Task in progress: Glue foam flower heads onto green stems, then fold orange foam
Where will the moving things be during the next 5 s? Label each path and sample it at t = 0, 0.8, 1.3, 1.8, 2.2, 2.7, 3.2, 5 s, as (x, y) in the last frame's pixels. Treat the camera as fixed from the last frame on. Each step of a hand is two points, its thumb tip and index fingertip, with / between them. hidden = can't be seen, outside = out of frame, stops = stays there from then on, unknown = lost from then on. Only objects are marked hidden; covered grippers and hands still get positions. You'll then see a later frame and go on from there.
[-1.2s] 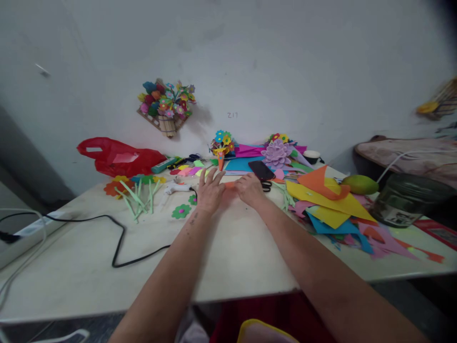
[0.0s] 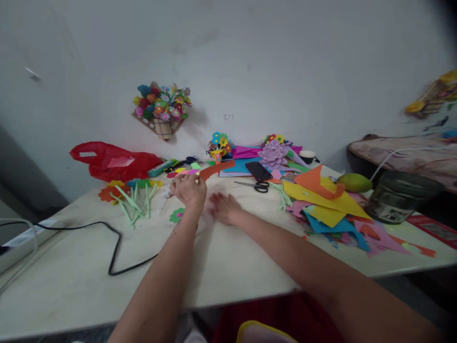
orange foam sheet: (214, 170) (235, 183) (234, 191) (229, 193) stops
left hand: (199, 177)/(200, 178) (217, 183)/(220, 184) (224, 200)/(223, 199) (222, 200)/(220, 198) (225, 200)/(223, 201) (225, 199)/(223, 200) (225, 200)/(222, 201) (227, 197)/(223, 194)

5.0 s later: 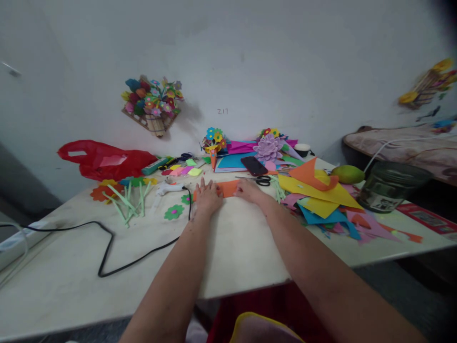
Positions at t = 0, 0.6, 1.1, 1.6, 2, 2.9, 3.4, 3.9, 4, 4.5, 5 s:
left hand: (222, 193)/(219, 190) (230, 192)/(226, 186) (229, 193)/(226, 188) (229, 193)/(226, 189) (232, 192)/(231, 188) (232, 192)/(228, 192) (231, 193)/(228, 191) (231, 192)/(229, 190) (228, 190)/(229, 189) (223, 194)/(220, 193) (222, 195)/(217, 196)
right hand: (235, 193)/(238, 193) (234, 192)/(239, 194) (239, 193)/(242, 194) (243, 194)/(244, 193) (243, 191)/(245, 193) (246, 193)/(250, 193) (247, 193)/(251, 193) (233, 187)/(231, 187) (234, 191)/(233, 193) (234, 192)/(234, 192) (230, 195)/(235, 199)

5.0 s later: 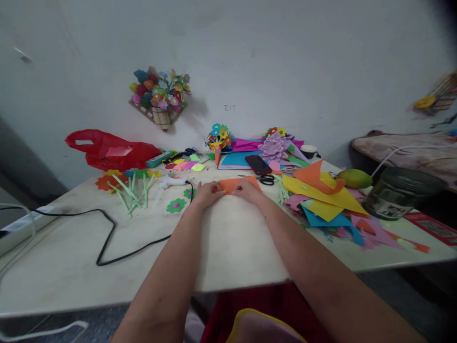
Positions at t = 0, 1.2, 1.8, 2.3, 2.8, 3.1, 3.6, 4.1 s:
left hand: (225, 191)/(220, 193) (222, 192)/(215, 195) (214, 193)/(209, 195) (214, 193)/(208, 195) (213, 194)/(206, 196) (212, 194)/(202, 197) (216, 189)/(206, 184) (215, 190)/(207, 182)
right hand: (232, 193)/(237, 196) (224, 192)/(233, 193) (221, 192)/(233, 188) (221, 192)/(232, 187) (216, 193)/(234, 185) stops

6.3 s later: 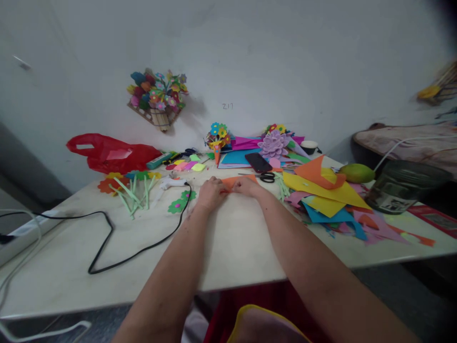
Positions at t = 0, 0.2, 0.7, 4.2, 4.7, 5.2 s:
left hand: (227, 193)/(228, 192) (226, 193)/(227, 193) (223, 193)/(226, 194) (221, 191)/(215, 194) (215, 192)/(209, 196) (210, 193)/(205, 196)

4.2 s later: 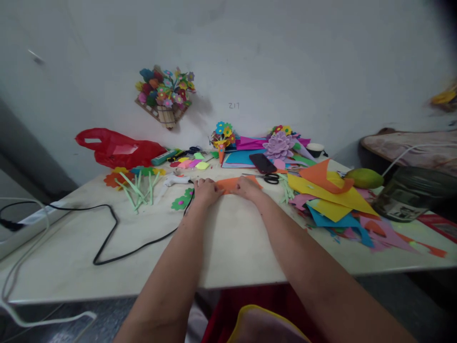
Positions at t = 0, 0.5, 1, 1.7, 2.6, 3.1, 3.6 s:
left hand: (225, 190)/(218, 193) (218, 191)/(212, 194) (214, 191)/(208, 195) (215, 190)/(209, 192) (226, 189)/(218, 178) (207, 189)/(203, 180) (217, 177)/(219, 173)

